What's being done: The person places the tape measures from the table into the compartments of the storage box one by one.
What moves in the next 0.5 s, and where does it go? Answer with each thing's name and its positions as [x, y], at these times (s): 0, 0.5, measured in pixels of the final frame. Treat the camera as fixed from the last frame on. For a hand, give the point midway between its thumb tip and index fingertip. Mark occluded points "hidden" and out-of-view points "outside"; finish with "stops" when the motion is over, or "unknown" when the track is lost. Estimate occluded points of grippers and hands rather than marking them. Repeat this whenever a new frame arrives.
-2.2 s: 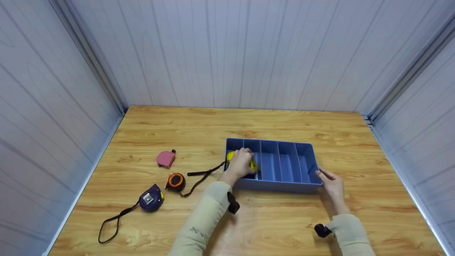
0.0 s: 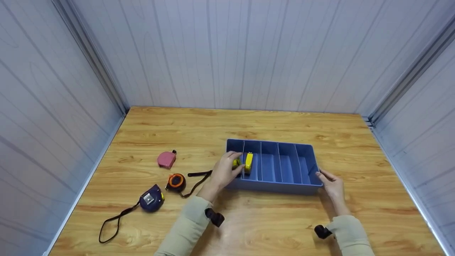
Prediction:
left hand: [241, 158] [228, 160]

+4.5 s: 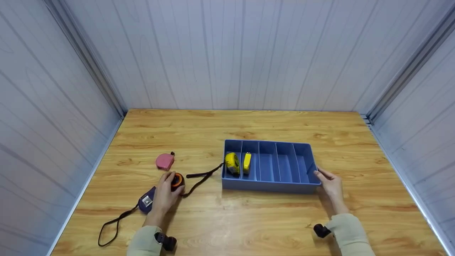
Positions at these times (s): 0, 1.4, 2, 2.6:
black and orange tape measure: [176, 181] [188, 174] [196, 171] [205, 168]
left hand: [177, 177] [189, 170] [197, 167] [206, 164]

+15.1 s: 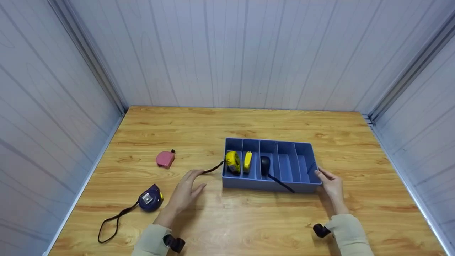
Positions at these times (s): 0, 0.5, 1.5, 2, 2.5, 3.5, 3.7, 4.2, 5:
left hand: [202, 176] [188, 180] [163, 184] [157, 188] [156, 191] [156, 192] [156, 192] [156, 192] [157, 186]

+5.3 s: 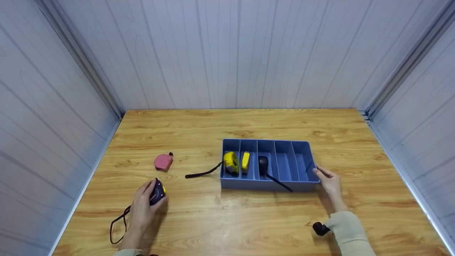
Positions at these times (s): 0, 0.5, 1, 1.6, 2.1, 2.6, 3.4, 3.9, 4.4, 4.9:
navy blue tape measure: [155, 193] [163, 190] [172, 186] [181, 180] [191, 176] [199, 173] [213, 169] [223, 168] [231, 168] [240, 167]
left hand: [158, 187] [166, 184] [174, 181] [185, 175] [194, 171] [202, 168] [216, 164] [226, 162] [235, 163] [244, 163]

